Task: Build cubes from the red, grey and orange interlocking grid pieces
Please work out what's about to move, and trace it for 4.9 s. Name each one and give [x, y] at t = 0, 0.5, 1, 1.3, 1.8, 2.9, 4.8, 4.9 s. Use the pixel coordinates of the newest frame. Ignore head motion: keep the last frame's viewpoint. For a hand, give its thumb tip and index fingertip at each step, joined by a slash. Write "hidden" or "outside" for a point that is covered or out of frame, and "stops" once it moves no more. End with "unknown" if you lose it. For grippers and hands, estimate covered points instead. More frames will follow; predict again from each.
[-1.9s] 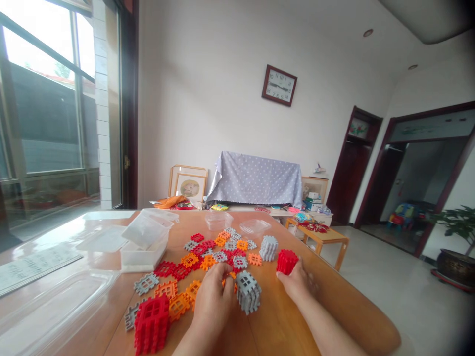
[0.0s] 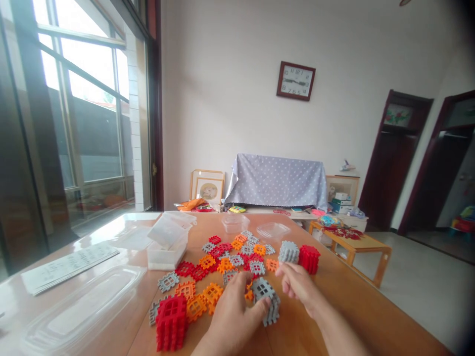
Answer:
grey grid piece: [257, 267] [257, 267] [257, 267] [257, 267] [257, 267] [257, 267] [262, 271] [266, 272]
left hand: [262, 299]/[256, 284] [269, 309]/[265, 287] [272, 317]/[263, 287] [271, 317]/[265, 286] [274, 326]/[265, 292] [269, 326]/[260, 302] [265, 325]/[260, 303] [265, 325]/[260, 303]
right hand: [281, 263]/[278, 280] [272, 274]/[271, 295] [275, 273]/[272, 292] [271, 281]/[271, 295] [269, 283]/[272, 296] [269, 282]/[276, 296] [271, 278]/[266, 269] [273, 276]/[269, 269]

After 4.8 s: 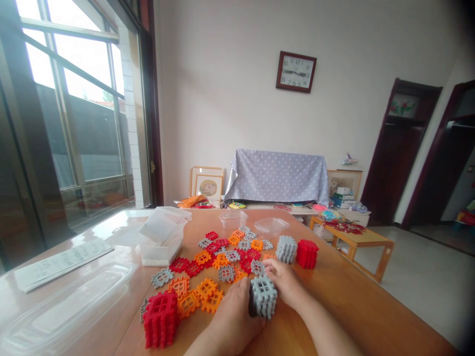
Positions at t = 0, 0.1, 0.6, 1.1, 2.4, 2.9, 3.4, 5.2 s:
grey grid piece: [258, 267] [262, 268] [269, 263] [283, 293] [282, 286] [280, 262] [264, 280] hidden
left hand: [257, 322]/[254, 299] [258, 322]/[254, 300] [259, 320]/[253, 299] [258, 320]/[255, 297] [258, 319]/[253, 300] [259, 321]/[254, 301] [259, 321]/[257, 297] [264, 335]/[252, 301]
right hand: [266, 273]/[262, 265] [268, 272]/[265, 264] [274, 265]/[270, 270] [281, 270]/[279, 269] [287, 298]/[289, 289] [282, 272]/[280, 259] [276, 293]/[266, 274] [280, 268]/[276, 275]

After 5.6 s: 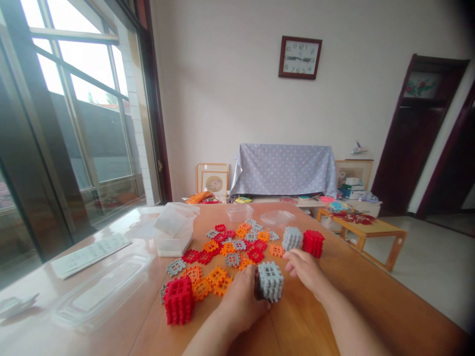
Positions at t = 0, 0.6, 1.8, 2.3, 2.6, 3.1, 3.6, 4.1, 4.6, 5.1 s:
right hand: [289, 254]/[285, 260] [284, 258]/[281, 265] [281, 261]/[278, 267] [283, 257]/[279, 262] [284, 256]/[281, 263] [285, 267]/[281, 267] [286, 266]/[280, 265] [284, 266]/[279, 266] stops

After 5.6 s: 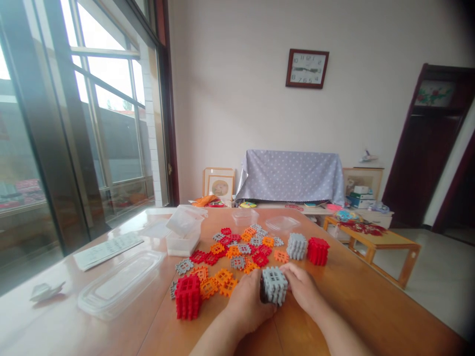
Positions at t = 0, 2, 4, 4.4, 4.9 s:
orange grid piece: hidden [254, 269] [254, 269] [254, 270] [252, 256]
left hand: [273, 310]/[265, 286] [254, 253]/[250, 248] [249, 275]/[250, 266] [255, 278]/[252, 268] [249, 257]/[249, 266]
right hand: [284, 270]/[281, 277] [275, 264]/[268, 258] unknown

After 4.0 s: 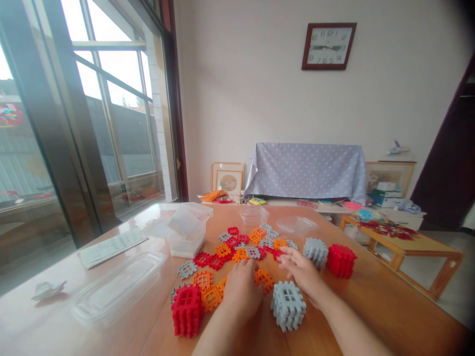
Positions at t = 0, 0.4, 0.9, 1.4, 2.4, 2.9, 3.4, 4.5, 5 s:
orange grid piece: [263, 280] [264, 281] [261, 264] [265, 249] [287, 275] [296, 285] stops
left hand: [258, 287]/[259, 276] [265, 292]/[261, 279] [258, 267]/[258, 277] [260, 249]/[258, 254] [264, 254]/[260, 263] [273, 257]/[274, 270] [256, 263]/[247, 256] [275, 296]/[268, 270] [291, 338]/[286, 292]

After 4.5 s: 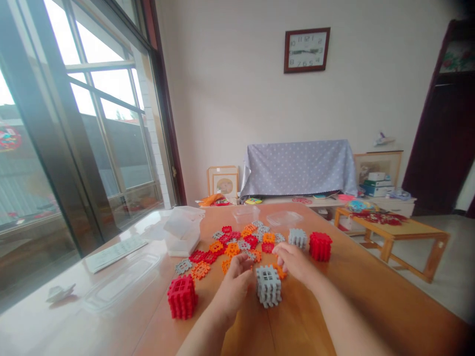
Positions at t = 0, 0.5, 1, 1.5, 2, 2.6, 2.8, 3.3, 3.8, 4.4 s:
grey grid cube: [269, 286] [268, 284] [255, 287] [239, 286] [233, 285] [226, 283] stops
left hand: [254, 277]/[251, 258] [267, 309]/[265, 274] [249, 310]/[250, 288] [231, 312]/[234, 288] [231, 307]/[232, 281] [222, 308]/[224, 280] [222, 309]/[223, 278] [222, 307]/[225, 284] [222, 306]/[223, 277] [222, 309]/[225, 279]
right hand: [277, 250]/[276, 256] [275, 272]/[278, 278] [263, 277]/[263, 283] [253, 284]/[249, 286] [250, 287]/[247, 285] [246, 294]/[241, 289] [244, 294]/[239, 290] [244, 293]/[241, 291] [245, 295]/[239, 290] [252, 275]/[249, 277]

